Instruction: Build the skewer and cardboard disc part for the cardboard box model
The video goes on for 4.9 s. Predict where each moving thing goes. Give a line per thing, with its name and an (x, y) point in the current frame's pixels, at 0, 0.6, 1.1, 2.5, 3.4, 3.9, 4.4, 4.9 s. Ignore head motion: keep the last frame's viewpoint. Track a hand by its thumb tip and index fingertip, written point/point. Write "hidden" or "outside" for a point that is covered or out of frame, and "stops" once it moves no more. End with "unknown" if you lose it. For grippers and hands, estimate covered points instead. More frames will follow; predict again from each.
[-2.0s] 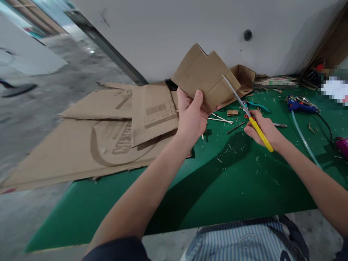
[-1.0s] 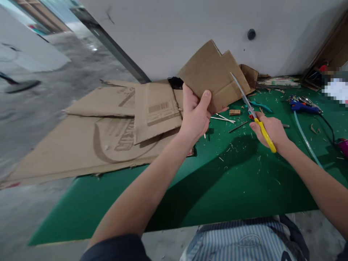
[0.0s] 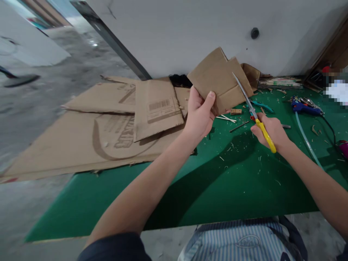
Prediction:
notched cardboard sheet: (221, 80) (192, 64) (209, 75) (212, 85) (185, 64) (237, 107) (181, 82) (185, 113)
scissors with yellow and red handles: (254, 115) (256, 115) (250, 124) (247, 126) (261, 111) (270, 105) (283, 102) (267, 105)
small cardboard tab: hidden hidden hidden hidden hidden (256, 120) (265, 112) (253, 116)
left hand: (217, 90)/(210, 84) (178, 65)/(162, 57) (195, 72)/(186, 55) (197, 72)/(190, 62) (166, 64)/(165, 68) (238, 109)/(234, 103) (182, 83)/(176, 80) (197, 91)/(193, 88)
right hand: (245, 127)/(251, 119) (249, 131)/(250, 116) (242, 139)/(245, 122) (241, 136)/(249, 136) (252, 117)/(249, 114) (251, 117)/(251, 109) (264, 107)/(266, 98) (247, 120)/(251, 106)

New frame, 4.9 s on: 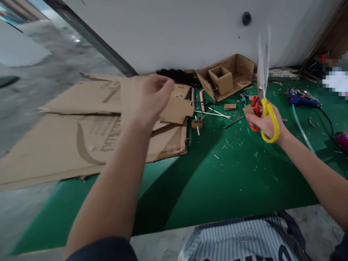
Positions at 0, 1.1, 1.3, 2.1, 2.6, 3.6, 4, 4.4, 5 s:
scissors with yellow and red handles: (263, 98) (246, 115) (246, 114) (245, 116) (244, 121) (241, 123) (243, 121) (258, 106) (266, 102)
small cardboard tab: (249, 110) (211, 83) (214, 85) (216, 88) (215, 90) (211, 92) (212, 95) (213, 94) (218, 110)
left hand: (186, 85)/(180, 82) (217, 84)/(208, 93) (219, 88)/(211, 96) (219, 91)/(211, 100) (216, 89)/(210, 99) (210, 88)/(213, 90) (213, 91)/(209, 92) (212, 91)/(206, 92) (230, 113)/(228, 111)
right hand: (242, 115)/(246, 100) (240, 127)/(243, 120) (240, 127)/(243, 120) (238, 123)/(247, 127) (235, 119)/(244, 135) (230, 124)/(240, 138) (231, 123)/(240, 135) (247, 108)/(251, 117) (265, 113)/(270, 103)

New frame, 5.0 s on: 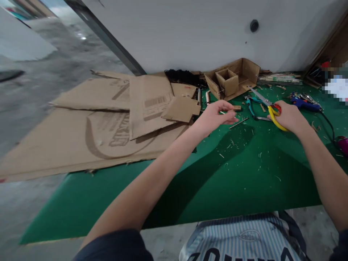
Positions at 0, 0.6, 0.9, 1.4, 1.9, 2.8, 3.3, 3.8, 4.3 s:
small cardboard tab: (224, 111) (229, 128) stops
long bamboo skewer: hidden (215, 114) (215, 114) (215, 114) (226, 118) (219, 88) (226, 117) (225, 114) (224, 113)
left hand: (235, 115)/(233, 112) (229, 130)/(232, 132) (229, 128)/(230, 130) (212, 115)/(217, 116) (219, 117)/(221, 120) (214, 97)/(219, 95) (213, 114)/(214, 109) (209, 117)/(209, 111) (209, 103)/(208, 105)
right hand: (268, 116)/(273, 106) (272, 108)/(270, 97) (274, 103)/(273, 99) (245, 122)/(242, 118) (245, 123)/(243, 122) (245, 123)/(244, 123) (246, 122)/(243, 123) (250, 115)/(245, 115) (246, 123)/(235, 121)

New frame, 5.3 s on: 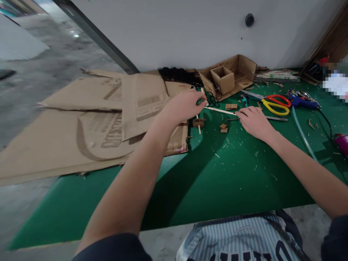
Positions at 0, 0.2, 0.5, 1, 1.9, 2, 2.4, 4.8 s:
short skewer with cardboard discs: (198, 123) (198, 123) (200, 123) (207, 122) (224, 121) (223, 121) (223, 119) (247, 123)
slim metal craft knife: (276, 119) (267, 117) (259, 116) (253, 119) (240, 125) (239, 132) (236, 130) (256, 102)
left hand: (204, 101)/(205, 100) (200, 115)/(190, 122) (203, 110)/(196, 120) unknown
right hand: (242, 119)/(236, 114) (256, 115)/(253, 112) (267, 117)/(265, 117) (268, 110)/(266, 112) (245, 124)/(250, 125) (243, 127)/(251, 128) (243, 130)/(248, 130) (257, 103)/(249, 110)

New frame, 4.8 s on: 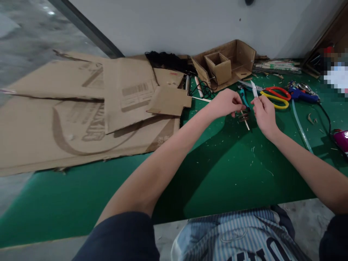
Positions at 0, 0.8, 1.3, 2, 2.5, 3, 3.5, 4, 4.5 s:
short skewer with cardboard discs: (244, 117) (228, 112) (229, 113) (242, 105) (242, 107) (240, 107) (240, 108) (240, 109) (211, 77)
slim metal craft knife: (255, 92) (241, 110) (241, 110) (258, 99) (256, 99) (254, 100) (253, 100) (253, 101) (239, 111)
left hand: (244, 109)/(241, 111) (228, 108)/(229, 107) (228, 106)/(232, 106) (234, 104)/(234, 104) (234, 110)/(236, 110) (234, 108)/(234, 117) (232, 109)/(233, 115) (233, 110)/(235, 115) (215, 90)/(218, 93)
right hand: (255, 96)/(246, 103) (247, 108)/(252, 116) (244, 110)/(250, 116) (245, 108)/(247, 108) (243, 109)/(243, 108) (243, 110)/(243, 108) (243, 110)/(242, 107) (243, 111)/(242, 108) (241, 115)/(241, 118)

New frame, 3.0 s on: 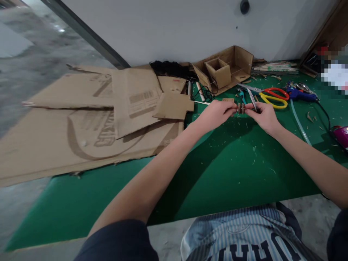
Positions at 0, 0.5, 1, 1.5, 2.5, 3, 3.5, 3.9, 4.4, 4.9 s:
short skewer with cardboard discs: (240, 108) (240, 109) (240, 110) (211, 81) (223, 99) (221, 96) stops
slim metal craft knife: (253, 101) (252, 100) (252, 101) (240, 111) (238, 126) stops
blue hot glue gun: (301, 93) (301, 93) (301, 93) (301, 93) (306, 78) (246, 112) (245, 115) stops
left hand: (234, 110)/(235, 117) (233, 110)/(234, 116) (233, 112)/(236, 116) (216, 93)/(218, 96) (218, 104)/(217, 104) (217, 102)/(214, 102) (218, 104)/(215, 103) stops
right hand: (243, 111)/(243, 109) (243, 111)/(242, 108) (243, 111)/(242, 109) (241, 116)/(241, 119) (298, 89)/(308, 75) (244, 120)/(243, 109) (241, 122)/(242, 115) (240, 122)/(244, 117) (241, 123)/(247, 119) (240, 123)/(249, 119)

